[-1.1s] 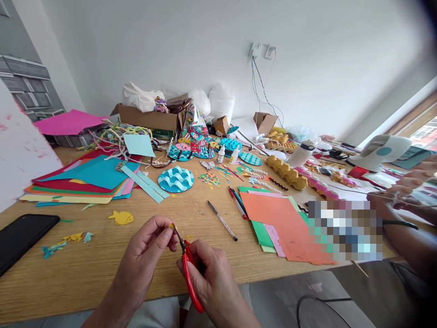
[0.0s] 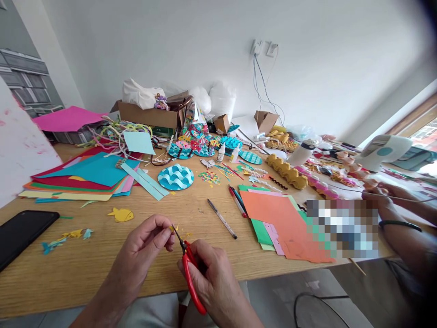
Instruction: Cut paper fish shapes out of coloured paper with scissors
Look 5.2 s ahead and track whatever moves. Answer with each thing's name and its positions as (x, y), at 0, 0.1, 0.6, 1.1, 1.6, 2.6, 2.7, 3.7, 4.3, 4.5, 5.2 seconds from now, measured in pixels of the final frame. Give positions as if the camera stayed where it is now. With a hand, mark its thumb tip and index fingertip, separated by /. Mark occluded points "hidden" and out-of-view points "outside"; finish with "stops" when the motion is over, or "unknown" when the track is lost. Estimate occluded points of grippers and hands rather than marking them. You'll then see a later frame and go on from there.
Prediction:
red-handled scissors: (187, 261) (187, 262) (189, 261) (191, 229) (202, 222) (197, 227) (196, 227) (200, 227) (186, 253) stops
small yellow paper piece: (173, 228) (174, 228) (168, 229) (178, 237) (183, 228) (183, 233) (183, 233) (184, 230) (176, 222) stops
left hand: (170, 229)/(173, 234) (170, 229)/(173, 234) (165, 228)/(166, 234) (180, 241)/(176, 250) (180, 228)/(182, 234) (184, 235)/(182, 244) (184, 235)/(182, 244) (184, 232)/(182, 240) (179, 223)/(178, 229) stops
right hand: (182, 260)/(196, 272) (182, 260)/(195, 273) (181, 262)/(192, 272) (185, 238)/(186, 233) (183, 229)/(195, 222) (184, 233)/(193, 229) (184, 233)/(192, 229) (183, 231)/(193, 227) (182, 251)/(186, 258) (182, 251)/(186, 258) (181, 252)/(188, 262)

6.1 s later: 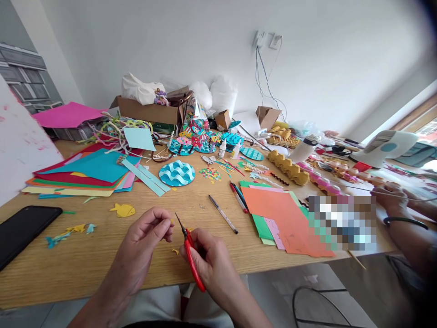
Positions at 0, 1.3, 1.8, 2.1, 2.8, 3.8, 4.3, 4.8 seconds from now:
red-handled scissors: (189, 249) (198, 220) (192, 226) (188, 247) (186, 249) (186, 258) (211, 237) (217, 235)
small yellow paper piece: (171, 223) (181, 224) (179, 223) (173, 216) (175, 219) (170, 232) (173, 212) (215, 174)
left hand: (172, 220)/(173, 226) (181, 226)/(180, 232) (180, 224)/(178, 231) (178, 218)/(174, 222) (180, 222)/(177, 225) (172, 230)/(174, 237) (175, 214)/(171, 218) (220, 178)/(220, 174)
right hand: (183, 245)/(195, 257) (180, 227)/(190, 221) (181, 232)/(191, 229) (183, 245)/(190, 252) (181, 247)/(190, 256) (181, 258)/(192, 269) (204, 233)/(213, 245) (211, 232)/(219, 245)

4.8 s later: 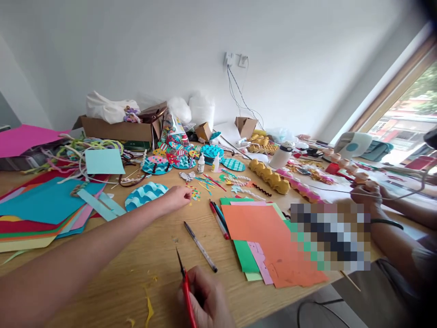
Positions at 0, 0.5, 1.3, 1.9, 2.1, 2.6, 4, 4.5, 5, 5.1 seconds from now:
long thin yellow paper offcut: (149, 309) (149, 309) (149, 309) (149, 309) (149, 309) (121, 307) outside outside outside outside
left hand: (196, 200)/(196, 194) (191, 198)/(192, 192) (106, 301)/(125, 279) (128, 324)/(151, 282) outside/(106, 296) outside/(164, 322) outside/(107, 303) outside outside outside

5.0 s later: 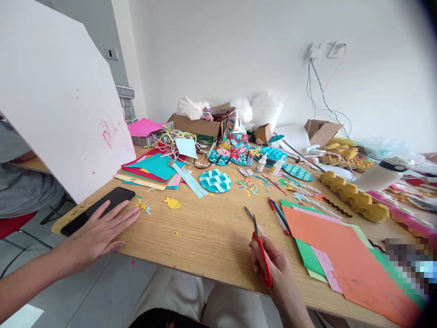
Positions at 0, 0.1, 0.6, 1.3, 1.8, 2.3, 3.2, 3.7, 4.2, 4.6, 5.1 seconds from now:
red-handled scissors: (259, 247) (259, 247) (259, 246) (259, 253) (256, 250) (262, 237) (239, 214) (231, 238) (226, 238) (229, 240) (231, 244)
small yellow paper piece: (212, 196) (212, 196) (212, 196) (212, 196) (215, 194) (224, 202) (229, 216) (222, 204) (225, 207) (225, 209) (226, 213)
long thin yellow paper offcut: (140, 213) (140, 209) (141, 208) hidden hidden (146, 205) stops
left hand: (129, 238)/(142, 216) (148, 253)/(163, 225) (140, 233)/(153, 215) (209, 193)/(209, 198) (215, 195)/(213, 198) (222, 198)/(224, 204) (228, 218)/(227, 223) (223, 205)/(220, 206) (231, 208)/(225, 210) (230, 211)/(226, 213) (230, 214)/(228, 218)
right hand: (250, 240)/(253, 254) (250, 241)/(253, 254) (252, 241)/(254, 256) (251, 243)/(253, 259) (250, 245)/(252, 260) (248, 240)/(246, 241) (233, 219)/(236, 214) (225, 235)/(231, 242) (223, 233)/(227, 241) (226, 236)/(229, 243) (226, 238)/(234, 250)

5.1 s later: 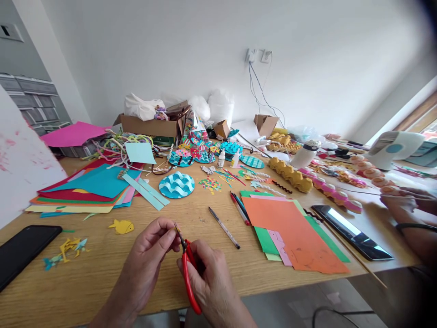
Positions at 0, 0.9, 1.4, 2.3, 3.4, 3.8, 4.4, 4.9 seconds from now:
red-handled scissors: (188, 263) (186, 269) (187, 270) (189, 273) (188, 276) stops
small yellow paper piece: (176, 230) (172, 233) (174, 234) (173, 237) stops
left hand: (181, 230)/(179, 234) (173, 228)/(171, 236) (175, 235)/(175, 241) (172, 233)/(173, 240) (174, 242)/(175, 250) (172, 241)/(173, 248) stops
right hand: (182, 257)/(192, 269) (181, 264)/(191, 275) (183, 265)/(192, 276) (184, 268)/(194, 281) (183, 273)/(193, 284) (184, 273)/(196, 284) stops

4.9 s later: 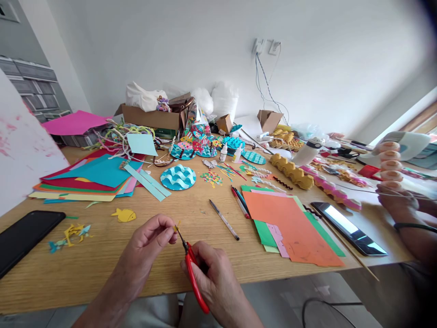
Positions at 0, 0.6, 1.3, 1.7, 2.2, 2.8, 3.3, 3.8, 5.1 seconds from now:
red-handled scissors: (190, 265) (191, 262) (192, 254) (196, 247) (190, 250) (215, 240) (221, 242) (219, 244) (284, 263)
small yellow paper piece: (176, 229) (173, 228) (170, 214) (217, 178) (216, 177) hidden hidden hidden hidden
left hand: (174, 228)/(174, 235) (170, 226)/(169, 231) (172, 210)/(169, 217) (219, 184)/(219, 180) (217, 183)/(217, 179) (211, 188)/(212, 185) (171, 263)/(194, 242) (86, 259)/(105, 243) (229, 216)/(234, 208)
right hand: (185, 260)/(197, 273) (186, 259)/(197, 272) (196, 253)/(200, 261) (195, 257)/(203, 256) (187, 249)/(190, 253) (212, 239)/(220, 252) (214, 235)/(218, 247) (211, 234)/(215, 247) (268, 251)/(273, 259)

